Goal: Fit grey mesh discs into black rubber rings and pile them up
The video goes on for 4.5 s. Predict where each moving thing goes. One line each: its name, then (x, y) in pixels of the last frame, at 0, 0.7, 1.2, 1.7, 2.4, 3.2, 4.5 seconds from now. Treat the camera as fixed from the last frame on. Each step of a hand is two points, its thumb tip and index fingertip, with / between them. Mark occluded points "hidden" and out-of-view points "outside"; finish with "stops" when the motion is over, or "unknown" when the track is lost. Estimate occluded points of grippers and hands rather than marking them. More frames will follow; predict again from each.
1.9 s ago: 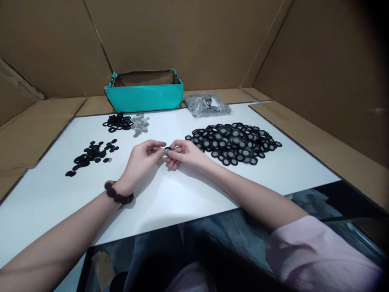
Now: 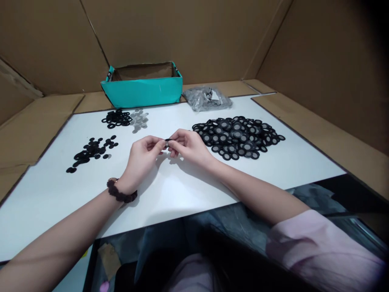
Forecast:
black rubber ring: (167, 142) (167, 148) (170, 142) (170, 143) (172, 142) (173, 143) (178, 128)
grey mesh disc: (167, 144) (167, 149) (170, 144) (170, 143) (172, 144) (173, 144) (178, 128)
left hand: (167, 141)/(166, 146) (166, 145)/(170, 145) (170, 142)/(170, 145) (169, 140)/(173, 140) (172, 143)/(171, 145) (173, 142)/(173, 144) (151, 133)/(148, 124)
right hand: (167, 143)/(170, 145) (165, 152)/(170, 153) (170, 145)/(173, 147) (170, 146)/(173, 146) (173, 145)/(174, 150) (171, 145)/(174, 146) (178, 131)/(176, 126)

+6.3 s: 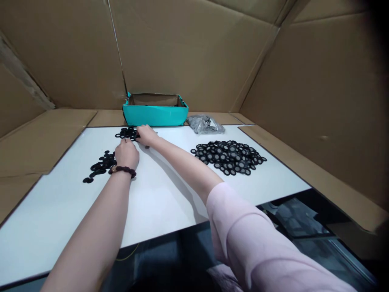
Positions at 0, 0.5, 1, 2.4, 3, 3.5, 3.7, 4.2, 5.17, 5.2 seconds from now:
left hand: (131, 147)/(130, 143) (130, 148)/(130, 143) (127, 147)/(135, 146) (182, 154)/(183, 155) (183, 159)/(182, 161) (185, 157)/(181, 162) (187, 158)/(183, 163) (185, 157)/(183, 156) (186, 159)/(184, 164) (187, 159)/(184, 164)
right hand: (136, 138)/(137, 134) (157, 133)/(154, 135) (149, 135)/(148, 137) (181, 159)/(184, 158) (180, 163)/(185, 164) (184, 160)/(188, 162) stops

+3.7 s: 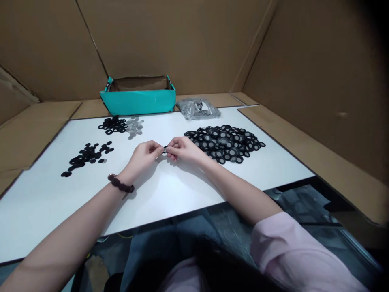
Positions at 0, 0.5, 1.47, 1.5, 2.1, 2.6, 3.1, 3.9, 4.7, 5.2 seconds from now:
left hand: (165, 148)/(163, 154) (164, 148)/(163, 146) (165, 149)/(164, 155) (165, 149)/(164, 155) (161, 150)/(167, 148) (163, 150)/(163, 153) (163, 147)/(167, 146) (166, 150)/(164, 154) (163, 150)/(164, 152) (163, 148)/(164, 146)

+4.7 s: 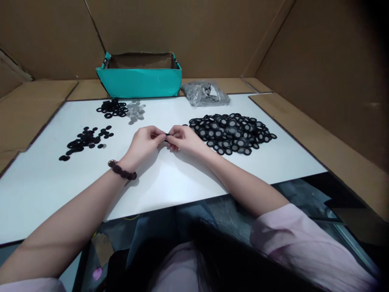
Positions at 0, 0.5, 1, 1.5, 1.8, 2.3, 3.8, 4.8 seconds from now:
black rubber ring: (167, 136) (167, 134) (167, 136) (164, 130) (164, 131) (167, 132) (191, 114) hidden
grey mesh disc: (167, 138) (167, 134) (167, 136) (164, 130) (164, 131) (167, 132) (191, 114) hidden
left hand: (166, 136)/(167, 138) (167, 134)/(167, 132) (166, 135)/(165, 136) (164, 130)/(164, 129) (165, 130)/(164, 129) (168, 132)/(166, 130) (149, 125)/(150, 118) (114, 105)/(116, 105)
right hand: (168, 138)/(170, 140) (167, 136)/(169, 136) (168, 137)/(170, 139) (165, 132)/(165, 128) (165, 131)/(164, 127) (168, 132)/(167, 129) (199, 113)/(189, 113) (147, 112)/(144, 111)

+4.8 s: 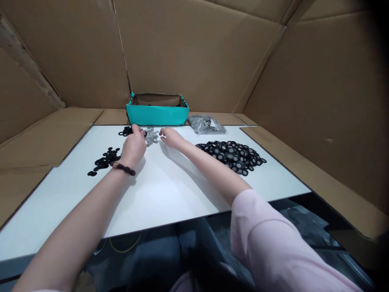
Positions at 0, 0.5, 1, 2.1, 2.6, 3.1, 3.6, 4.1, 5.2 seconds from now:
left hand: (143, 133)/(142, 132) (134, 133)/(133, 132) (139, 136)/(138, 135) (179, 157)/(182, 155) (181, 159)/(177, 162) (182, 158)/(180, 162) (180, 157)/(181, 156) (181, 159)/(180, 161) (182, 160)/(180, 160)
right hand: (163, 137)/(160, 137) (157, 136)/(154, 136) (161, 129)/(157, 129) (176, 159)/(181, 159) (179, 159)/(179, 162) (181, 157)/(182, 160) (178, 159)/(179, 162) stops

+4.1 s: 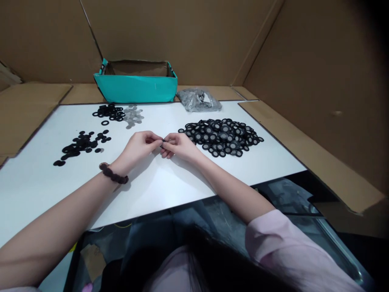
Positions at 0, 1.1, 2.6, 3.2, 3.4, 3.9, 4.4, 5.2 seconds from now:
black rubber ring: (163, 142) (164, 142) (164, 139) (164, 140) (164, 138) (170, 132) (218, 123) hidden
grey mesh disc: (163, 144) (164, 143) (164, 141) (164, 141) (164, 139) (170, 132) (218, 123) hidden
left hand: (163, 142)/(163, 144) (164, 143)/(164, 143) (163, 139)/(161, 144) (161, 141)/(160, 145) (164, 140)/(161, 146) (132, 129)/(136, 124) (116, 124)/(115, 119) (111, 122)/(111, 119)
right hand: (161, 144)/(163, 146) (163, 144)/(165, 148) (163, 140)/(167, 142) (162, 143)/(168, 143) (163, 140)/(166, 138) (170, 129)/(168, 130) (221, 121)/(216, 121) (157, 110)/(153, 112)

